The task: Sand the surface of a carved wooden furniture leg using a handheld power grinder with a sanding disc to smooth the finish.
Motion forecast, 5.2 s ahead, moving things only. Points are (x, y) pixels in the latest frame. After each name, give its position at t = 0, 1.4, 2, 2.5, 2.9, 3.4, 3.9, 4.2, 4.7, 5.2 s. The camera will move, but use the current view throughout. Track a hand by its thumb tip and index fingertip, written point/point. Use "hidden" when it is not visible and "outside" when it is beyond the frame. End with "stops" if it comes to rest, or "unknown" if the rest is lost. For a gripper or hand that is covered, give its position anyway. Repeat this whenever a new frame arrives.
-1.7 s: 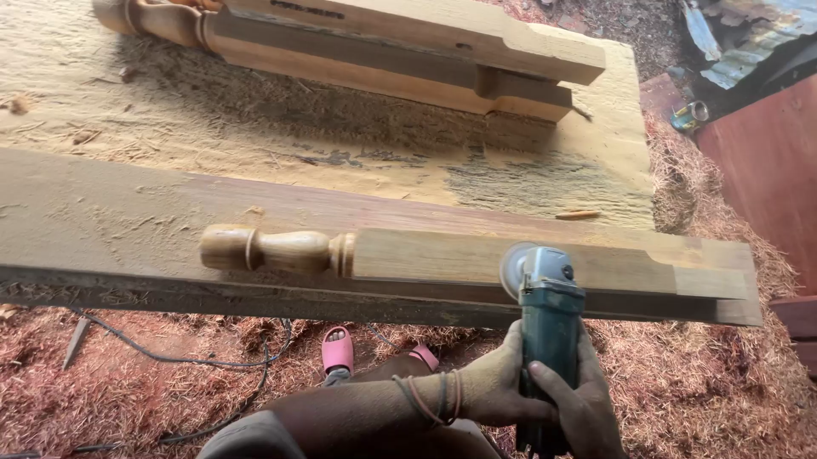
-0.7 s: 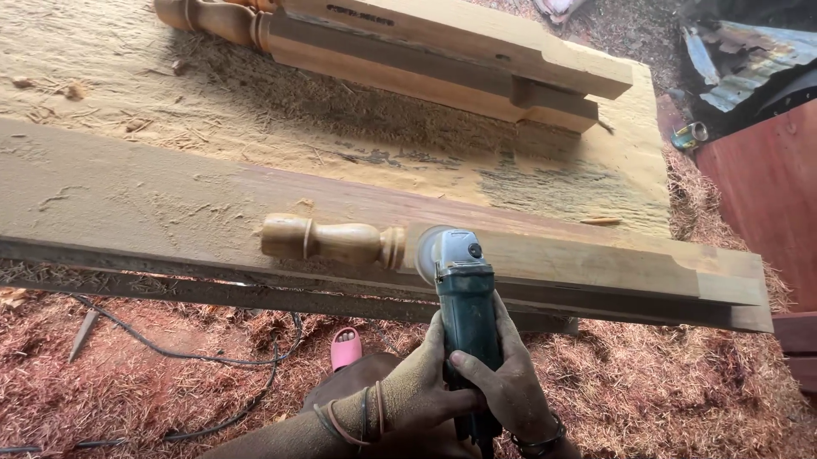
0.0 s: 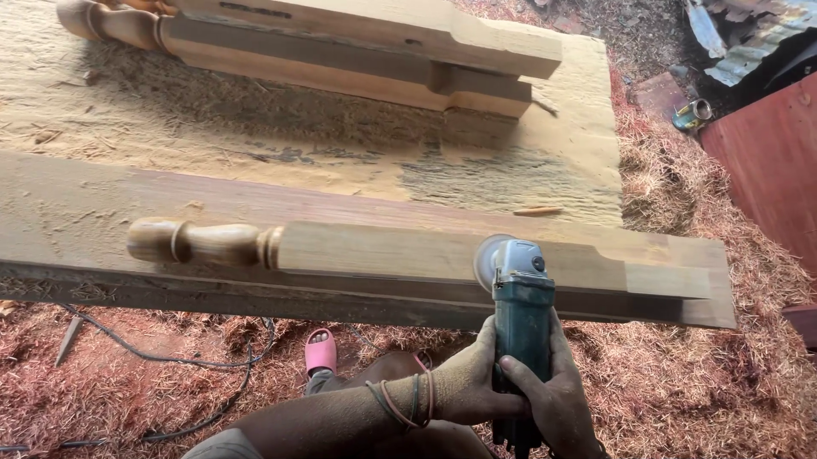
teal angle grinder with sanding disc: (522, 321) (300, 324) (439, 333) (513, 333) (364, 327) (339, 326) (511, 346) (580, 345) (536, 323) (361, 309)
left hand: (522, 402)/(509, 313) (305, 409)/(311, 329) (436, 417)/(439, 330) (503, 413)/(497, 320) (364, 411)/(366, 327) (347, 411)/(346, 327) (514, 426)/(508, 341) (578, 422)/(563, 338) (529, 392)/(526, 323) (369, 380)/(369, 315)
right hand: (508, 360)/(543, 300) (276, 378)/(332, 292) (422, 374)/(460, 311) (496, 365)/(533, 316) (342, 379)/(382, 291) (319, 384)/(365, 291) (493, 387)/(530, 319) (563, 378)/(595, 327) (519, 356)/(551, 297) (348, 354)/(382, 271)

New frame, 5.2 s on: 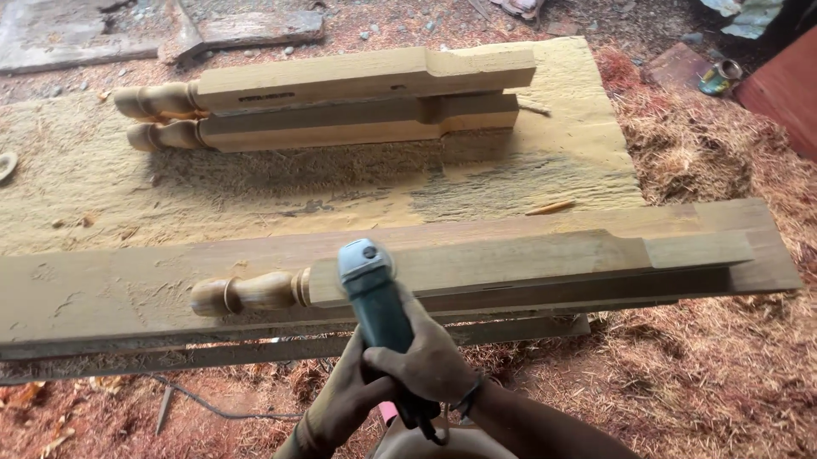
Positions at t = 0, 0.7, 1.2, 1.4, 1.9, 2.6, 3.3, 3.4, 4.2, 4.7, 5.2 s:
teal angle grinder with sanding disc: (382, 317) (565, 280) (541, 288) (566, 288) (607, 293) (639, 309) (636, 303) (634, 301) (642, 302) (639, 308) (644, 311)
left hand: (399, 380)/(393, 323) (566, 342)/(562, 281) (544, 353)/(522, 291) (571, 353)/(548, 296) (614, 359)/(592, 294) (639, 377)/(622, 308) (653, 369)/(627, 305) (650, 365)/(623, 303) (656, 367)/(638, 301) (646, 379)/(629, 309) (658, 382)/(634, 313)
right hand: (372, 357)/(397, 281) (555, 309)/(587, 253) (553, 321)/(568, 257) (577, 321)/(589, 260) (610, 328)/(632, 267) (644, 345)/(662, 281) (633, 336)/(660, 275) (633, 335)/(658, 274) (636, 333)/(661, 275) (640, 345)/(659, 281) (640, 349)/(664, 284)

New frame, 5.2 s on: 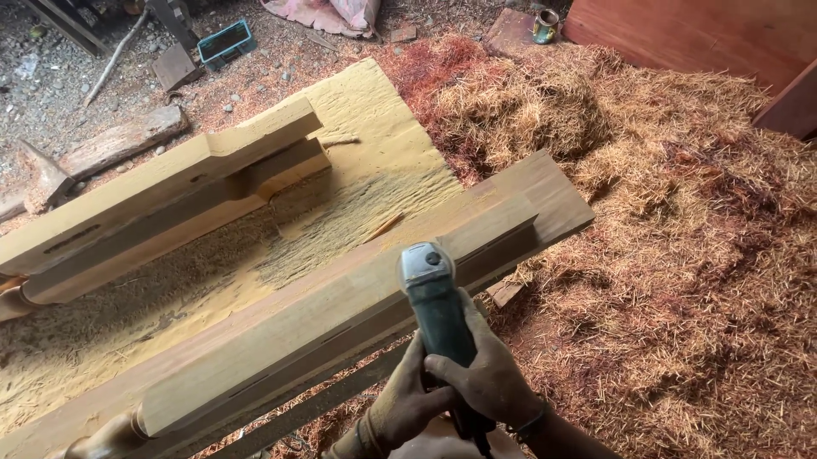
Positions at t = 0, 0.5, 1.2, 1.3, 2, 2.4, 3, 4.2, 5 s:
teal angle grinder with sanding disc: (442, 321) (438, 323) (280, 388) (266, 395) (406, 332) (468, 311) (318, 382) (286, 405) (437, 325)
left hand: (459, 390)/(443, 322) (455, 388)/(442, 324) (304, 446)/(299, 387) (296, 448)/(291, 393) (426, 401)/(415, 332) (485, 380)/(463, 304) (332, 457)/(323, 383) outside/(294, 399) (464, 394)/(442, 323)
right hand: (434, 364)/(461, 285) (428, 364)/(454, 285) (260, 439)/(293, 343) (248, 447)/(279, 350) (402, 375)/(421, 298) (462, 346)/(486, 282) (314, 429)/(333, 342) (279, 450)/(302, 360) (433, 365)/(449, 287)

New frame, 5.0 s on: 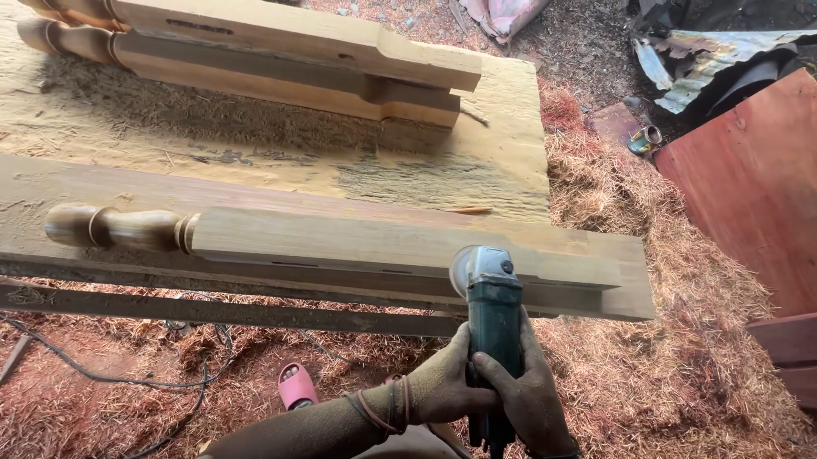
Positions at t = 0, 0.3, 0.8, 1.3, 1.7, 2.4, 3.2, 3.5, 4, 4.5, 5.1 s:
teal angle grinder with sanding disc: (493, 325) (515, 322) (353, 291) (203, 278) (239, 274) (427, 286) (521, 307) (454, 300) (272, 281) (184, 285) (307, 295)
left hand: (495, 395)/(489, 325) (511, 388)/(508, 320) (346, 358)/(358, 299) (199, 350)/(218, 289) (238, 344)/(252, 285) (425, 349)/(431, 293) (513, 368)/(516, 306) (444, 365)/(452, 298) (265, 355)/(281, 294) (183, 357)/(203, 291) (303, 364)/(319, 303)
right hand: (480, 356)/(515, 299) (501, 347)/(535, 310) (333, 323)/(374, 266) (177, 318)/(229, 249) (213, 310)/(262, 244) (409, 313)/(444, 260) (504, 328)/(539, 294) (436, 327)/(476, 284) (246, 317)/(292, 254) (153, 326)/(209, 252) (284, 332)/(332, 263)

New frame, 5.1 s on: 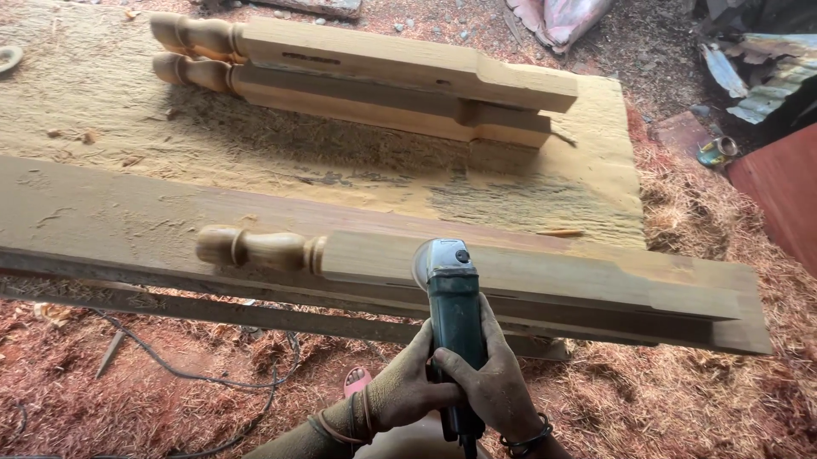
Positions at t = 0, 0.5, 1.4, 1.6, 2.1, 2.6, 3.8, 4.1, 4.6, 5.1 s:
teal angle grinder with sanding disc: (454, 317) (580, 334) (634, 345) (571, 338) (411, 321) (393, 320) (641, 348) (675, 353) (612, 340) (457, 321)
left hand: (461, 387)/(460, 324) (594, 403)/(581, 337) (641, 417)/(620, 342) (576, 409)/(567, 335) (416, 398)/(418, 334) (398, 396)/(398, 329) (654, 420)/(637, 352) (684, 423)/(667, 347) (618, 411)/(606, 341) (463, 394)/(461, 328)
right hand: (441, 354)/(474, 286) (569, 366)/(595, 306) (623, 375)/(649, 323) (558, 370)/(590, 317) (394, 363)/(430, 288) (377, 364)/(415, 288) (631, 380)/(658, 330) (663, 381)/(688, 335) (600, 370)/(626, 322) (445, 360)/(476, 289)

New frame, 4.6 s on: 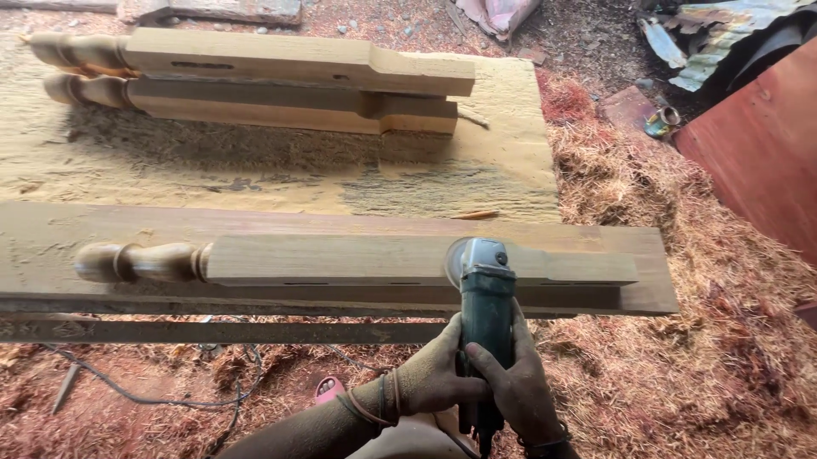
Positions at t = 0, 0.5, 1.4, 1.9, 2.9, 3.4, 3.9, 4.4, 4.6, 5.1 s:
teal angle grinder with sanding disc: (486, 315) (327, 316) (309, 313) (459, 311) (319, 296) (242, 302) (350, 299) (496, 286) (534, 286) (563, 286)
left hand: (485, 384)/(485, 317) (330, 387)/(336, 322) (313, 382)/(323, 318) (462, 378)/(462, 318) (322, 361)/(329, 303) (248, 365)/(260, 312) (351, 362)/(359, 308) (501, 347)/(500, 293) (535, 347)/(532, 291) (521, 357)/(524, 288)
right hand: (471, 346)/(505, 296) (310, 355)/(350, 281) (288, 351)/(332, 275) (443, 343)/(480, 284) (303, 329)/(337, 267) (213, 342)/(266, 269) (327, 332)/(371, 267) (483, 314)/(513, 266) (517, 314)/(544, 269) (532, 317)/(543, 290)

